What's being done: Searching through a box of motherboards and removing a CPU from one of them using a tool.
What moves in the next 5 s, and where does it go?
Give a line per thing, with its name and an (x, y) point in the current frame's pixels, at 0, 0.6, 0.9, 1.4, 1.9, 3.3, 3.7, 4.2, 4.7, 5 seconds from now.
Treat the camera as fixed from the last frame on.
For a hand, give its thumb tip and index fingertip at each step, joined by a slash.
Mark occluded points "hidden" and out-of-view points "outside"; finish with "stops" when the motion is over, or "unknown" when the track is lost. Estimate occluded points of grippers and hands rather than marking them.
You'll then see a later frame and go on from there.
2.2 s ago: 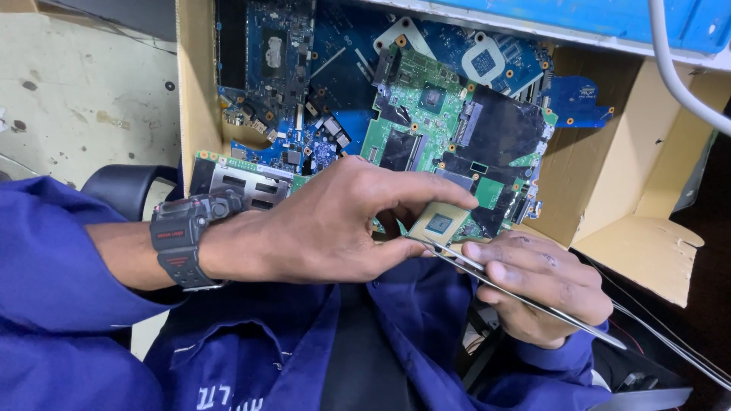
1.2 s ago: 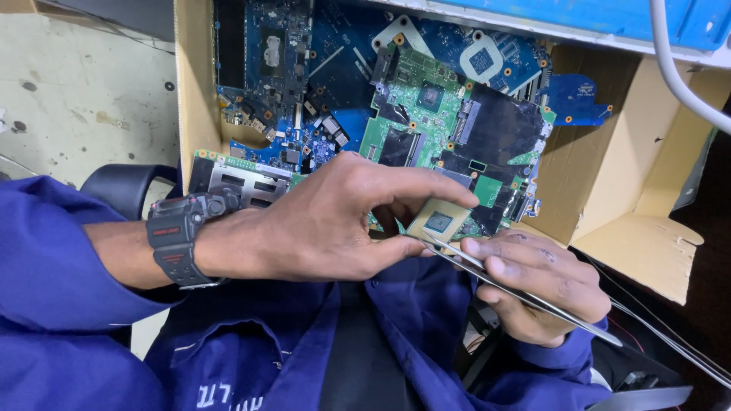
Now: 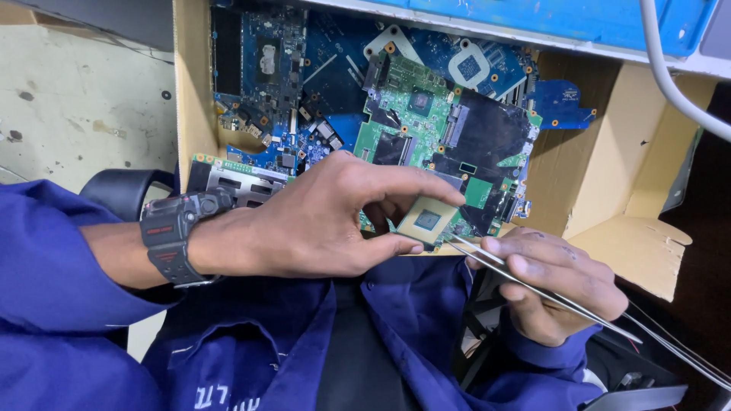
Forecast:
square gold-pinned CPU: (427, 220) (429, 235) (433, 228) (416, 227) (407, 232) (416, 240) stops
metal tweezers: (537, 290) (538, 287) (536, 284) (529, 279) (527, 278) (516, 277) (514, 277) (521, 276) (549, 276) (524, 277)
left hand: (411, 241)/(459, 202) (409, 257)/(445, 210) (407, 244)/(470, 196) (396, 240)/(452, 208) (416, 253)/(455, 208) (413, 263)/(457, 222) (414, 267)/(462, 212) (415, 267)/(458, 226) stops
right hand: (509, 291)/(516, 262) (513, 293)/(514, 260) (511, 285)/(516, 256) (496, 283)/(504, 257) (495, 285)/(505, 254) (483, 284)/(483, 257) (476, 281)/(479, 254) (483, 280)/(488, 252) (516, 276)/(521, 249) (490, 281)/(494, 252)

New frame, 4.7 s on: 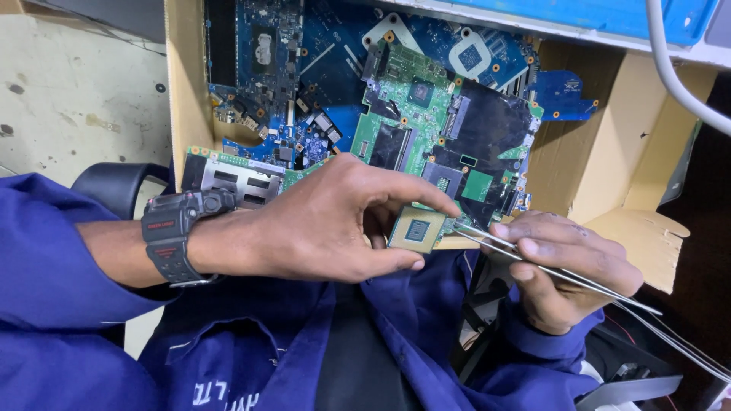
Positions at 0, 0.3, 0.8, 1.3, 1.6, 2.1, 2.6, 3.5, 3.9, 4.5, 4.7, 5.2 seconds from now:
square gold-pinned CPU: (417, 231) (417, 235) (416, 235) (416, 222) (434, 203) (427, 209) (434, 212) (438, 212) (436, 204) (433, 181) (431, 180) (438, 180)
metal tweezers: (551, 271) (526, 272) (517, 271) (552, 267) (557, 262) (550, 274) (537, 264) (536, 261) (557, 261) (561, 264) (585, 228) (590, 216)
left hand: (418, 261)/(456, 217) (416, 260)/(459, 220) (415, 260)/(457, 221) (420, 255)/(456, 206) (420, 227)/(469, 180) (425, 213)/(455, 174) (415, 228)/(454, 192) (421, 231)/(453, 191) (420, 226)/(449, 187) (414, 206)/(474, 151) (424, 202)/(463, 160) (429, 205)/(456, 159)
right hand: (517, 270)/(523, 244) (491, 275)/(495, 247) (480, 272)/(482, 247) (521, 267)/(525, 238) (533, 261)/(537, 237) (512, 266)/(534, 253) (501, 263)/(514, 241) (505, 261)/(518, 236) (534, 260)/(542, 235) (543, 270)/(534, 241) (542, 286)/(598, 214) (564, 354)/(600, 206)

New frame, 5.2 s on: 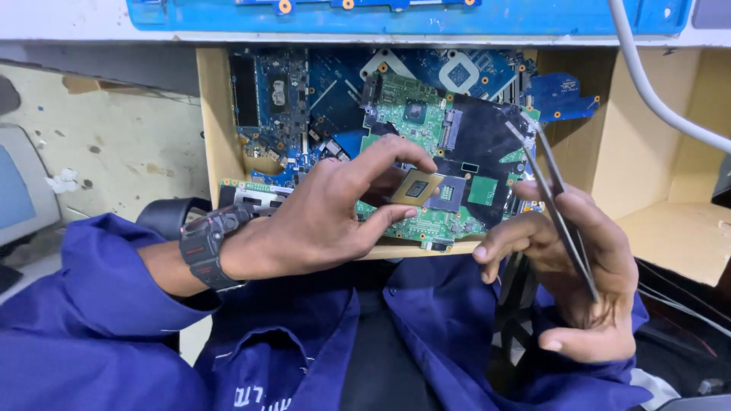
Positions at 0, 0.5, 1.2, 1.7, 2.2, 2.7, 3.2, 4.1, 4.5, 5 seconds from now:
square gold-pinned CPU: (417, 188) (427, 198) (432, 210) (430, 210) (425, 209) (429, 215) (426, 207) (428, 215) (428, 213) (424, 206)
metal tweezers: (557, 208) (478, 214) (471, 214) (472, 211) (484, 213) (467, 214) (478, 208) (463, 215) (466, 212) (490, 211)
left hand: (415, 212)/(428, 169) (429, 228)/(424, 176) (432, 240)/(433, 191) (431, 238)/(430, 190) (428, 238)/(426, 186) (431, 243)/(431, 195) (427, 239)/(425, 184) (430, 243)/(433, 195) (430, 242)/(433, 191) (425, 236)/(425, 183)
right hand: (550, 340)/(565, 198) (484, 221)/(485, 205) (483, 216)/(481, 203) (483, 212)/(485, 199) (494, 215)/(498, 206) (476, 218)/(478, 207) (489, 212)/(491, 200) (472, 223)/(474, 208) (477, 220)/(479, 204) (497, 214)/(504, 204)

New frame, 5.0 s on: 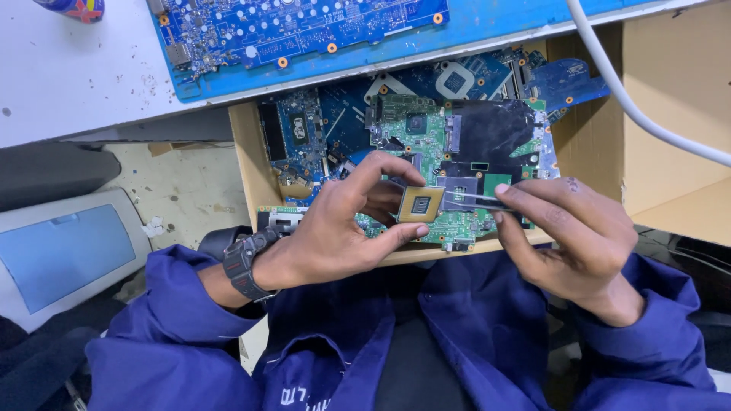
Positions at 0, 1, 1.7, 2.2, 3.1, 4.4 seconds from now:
square gold-pinned CPU: (420, 204) (426, 211) (424, 209) (409, 194) (405, 189) (425, 209)
metal tweezers: (489, 202) (461, 211) (468, 206) (486, 191) (469, 206) (466, 207)
left hand: (426, 232)/(417, 184) (428, 235)/(426, 193) (429, 233)/(424, 190) (420, 217)/(402, 173) (410, 201)/(408, 166) (426, 232)/(430, 186)
right hand: (497, 204)/(501, 193) (471, 217)/(472, 204) (476, 210)/(478, 199) (493, 196)/(497, 186) (476, 213)/(481, 202) (476, 211)/(477, 196)

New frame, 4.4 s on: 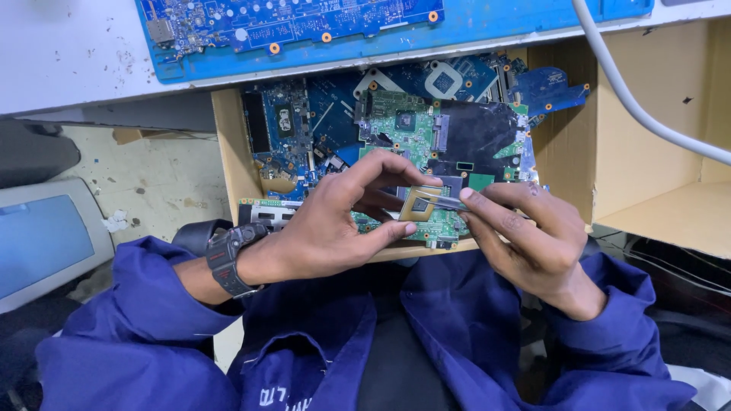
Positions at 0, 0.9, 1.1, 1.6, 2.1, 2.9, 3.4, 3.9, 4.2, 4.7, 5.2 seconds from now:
metal tweezers: (457, 204) (472, 196) (482, 196) (458, 206) (459, 205) (467, 209) (469, 209) (465, 206) (463, 206) (469, 209) (457, 207)
left hand: (419, 227)/(424, 181) (415, 219)/(413, 171) (414, 220)/(413, 173) (420, 230)/(426, 184) (418, 227)/(421, 181) (415, 226)/(416, 177) (414, 224)/(415, 177) (417, 227)/(419, 179) (417, 229)/(419, 179) (416, 229)/(419, 178) (418, 232)/(432, 188)
right hand: (466, 209)/(468, 194) (484, 198)/(484, 187) (491, 196)/(493, 191) (467, 213)/(469, 201) (467, 211)/(470, 196) (475, 212)/(478, 204) (476, 210)/(479, 200) (474, 209)/(476, 204) (472, 209)/(474, 202) (476, 209)/(480, 202) (465, 212)/(468, 202)

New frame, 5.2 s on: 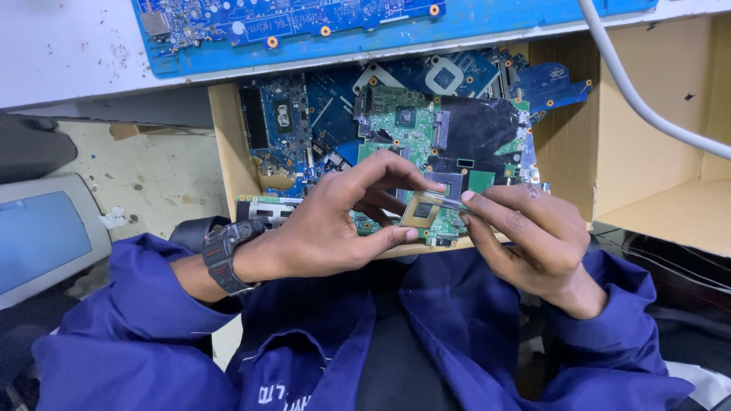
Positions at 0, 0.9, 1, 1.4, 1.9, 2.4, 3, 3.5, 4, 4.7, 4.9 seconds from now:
square gold-pinned CPU: (421, 210) (421, 207) (421, 207) (418, 203) (415, 197) (415, 199) (415, 205) (416, 201) (415, 195) (422, 208) (423, 210)
metal tweezers: (458, 205) (458, 204) (458, 204) (472, 204) (479, 200) (462, 199) (459, 196) (465, 192) (495, 187) (465, 207) (459, 210)
left hand: (419, 230)/(433, 186) (420, 231)/(431, 185) (420, 230)/(430, 185) (416, 229)/(419, 178) (413, 221)/(420, 176) (414, 223)/(424, 177) (417, 228)/(424, 183) (419, 228)/(422, 179) (418, 222)/(418, 174) (423, 235)/(429, 186) (424, 238)/(431, 189)
right hand: (466, 210)/(469, 200) (466, 211)/(469, 199) (467, 211)/(471, 198) (479, 205)/(484, 198) (478, 210)/(490, 196) (490, 223)/(475, 194) (489, 223)/(472, 193) (485, 214)/(475, 186) (514, 192)/(506, 179) (467, 213)/(477, 199) (461, 215)/(468, 202)

